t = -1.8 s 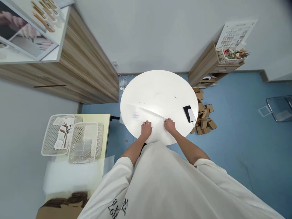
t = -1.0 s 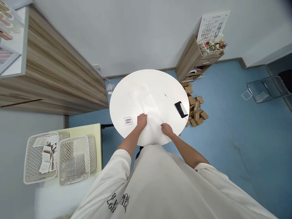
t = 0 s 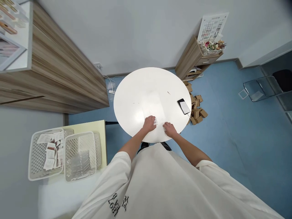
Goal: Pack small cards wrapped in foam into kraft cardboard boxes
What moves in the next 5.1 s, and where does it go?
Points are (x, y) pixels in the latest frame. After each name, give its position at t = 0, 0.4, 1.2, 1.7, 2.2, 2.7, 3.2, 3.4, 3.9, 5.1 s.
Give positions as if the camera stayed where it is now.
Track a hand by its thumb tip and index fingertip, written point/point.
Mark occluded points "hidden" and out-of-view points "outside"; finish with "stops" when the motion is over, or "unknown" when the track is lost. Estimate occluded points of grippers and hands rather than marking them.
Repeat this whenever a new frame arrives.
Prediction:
white foam sheet: (153, 113) (156, 112) (154, 111) (156, 114) (156, 115) (157, 116) (159, 118) (158, 117) (158, 119) (150, 113)
left hand: (155, 125)/(155, 119) (159, 123)/(159, 119) (156, 122)/(157, 119) (157, 123)/(156, 120) (154, 122)/(157, 116) (157, 120)/(157, 116) (156, 122)/(157, 114) (156, 123)/(156, 115) (156, 124)/(156, 118) (150, 125)/(149, 123)
right hand: (167, 131)/(163, 127) (166, 127)/(164, 127) (162, 118)/(163, 119) (161, 122)/(158, 119) (160, 118)/(158, 116) (160, 119)/(157, 117) (164, 118)/(166, 114) (164, 117)/(166, 115) (162, 118)/(166, 116) (158, 125)/(156, 121)

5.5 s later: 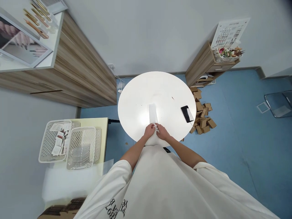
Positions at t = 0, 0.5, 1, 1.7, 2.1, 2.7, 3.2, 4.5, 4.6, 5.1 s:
white foam sheet: (153, 116) (153, 115) (155, 116) (155, 116) (155, 118) (157, 118) (175, 117) (178, 117) stops
left hand: (153, 128)/(155, 126) (151, 131)/(155, 125) (153, 125)/(153, 123) (151, 126)/(153, 120) (153, 120)/(153, 119) (156, 124)/(154, 118) (167, 127)/(167, 121) (118, 161)/(118, 155) (107, 173)/(107, 166) outside
right hand: (158, 132)/(155, 124) (160, 131)/(155, 126) (157, 125)/(156, 124) (158, 124)/(156, 120) (157, 120)/(156, 118) (160, 120)/(160, 118) (179, 119)/(179, 117) (132, 143)/(131, 140) (120, 153)/(119, 151) (78, 217)/(76, 217)

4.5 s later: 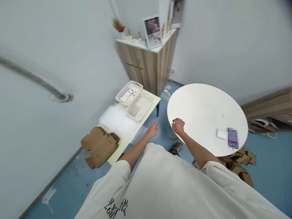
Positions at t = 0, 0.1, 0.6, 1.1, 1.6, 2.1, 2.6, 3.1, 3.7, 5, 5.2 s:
kraft cardboard box: (99, 147) (99, 147) (93, 149) (92, 149) (89, 149) (79, 145) (133, 105) (185, 111) (194, 116) (197, 113) (197, 113)
left hand: (158, 128)/(160, 125) (148, 130)/(150, 126) (112, 151)/(109, 147) (105, 159)/(105, 156) (101, 159)/(104, 155) (90, 150)/(91, 140) (139, 122)/(143, 113) (180, 122)/(187, 118) (185, 126)/(188, 127) (187, 125)/(191, 122) (187, 124)/(192, 121)
right hand: (175, 124)/(173, 122) (163, 124)/(161, 123) (117, 142)/(115, 142) (112, 150)/(113, 147) (107, 150)/(106, 148) (98, 137)/(93, 135) (150, 114)/(146, 107) (192, 121)/(189, 117) (196, 131)/(193, 131) (204, 118)/(204, 117) (204, 117)/(203, 115)

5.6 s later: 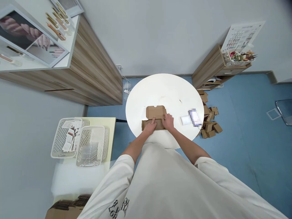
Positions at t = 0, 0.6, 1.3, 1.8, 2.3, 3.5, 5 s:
white foam sheet: (186, 120) (186, 120) (186, 120) (186, 120) (186, 120) (186, 120) (158, 123)
left hand: (154, 130)/(156, 126) (144, 131)/(145, 121) (150, 133)/(152, 127) (152, 132)/(152, 125) (152, 130)/(154, 123) (153, 130)/(154, 123) (153, 130)/(155, 121)
right hand: (163, 120)/(163, 115) (159, 131)/(159, 118) (159, 132)/(159, 118) (159, 131)/(159, 118) (170, 130)/(169, 121) (168, 125)/(169, 122) (162, 124)/(163, 123)

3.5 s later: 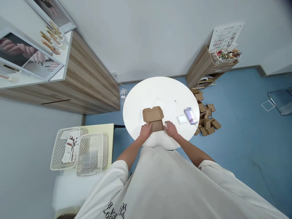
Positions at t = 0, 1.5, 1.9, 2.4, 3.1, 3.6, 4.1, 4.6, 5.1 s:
white foam sheet: (182, 119) (155, 125) (158, 126) (158, 126) hidden hidden hidden hidden hidden
left hand: (151, 132)/(151, 125) (151, 132)/(153, 123) (148, 124)/(147, 120) (143, 113)/(148, 115) (151, 127)/(150, 121) (150, 129)/(150, 122) (151, 129)/(148, 118) (149, 122)/(149, 117) (149, 118)/(148, 115)
right hand: (165, 125)/(166, 123) (159, 125)/(160, 124) (166, 116)/(167, 116) (169, 109)/(164, 111) (165, 122)/(165, 119) (166, 127)/(167, 123) (164, 125)/(163, 119) (166, 120)/(163, 115) (165, 117)/(164, 114)

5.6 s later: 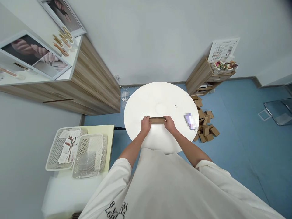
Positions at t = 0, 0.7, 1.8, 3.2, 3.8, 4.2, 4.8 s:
kraft cardboard box: (157, 120) (157, 122) (156, 123) (201, 125) (222, 120) hidden hidden
left hand: (150, 121)/(151, 118) (149, 123)/(151, 119) (151, 125)/(150, 121) (196, 132)/(196, 125) (212, 124)/(213, 117) (193, 126)/(192, 120) (157, 139)/(156, 131)
right hand: (165, 121)/(163, 117) (164, 124)/(164, 117) (163, 124)/(164, 120) (211, 130)/(211, 127) (227, 125)/(225, 121) (209, 124)/(204, 122) (167, 134)/(165, 131)

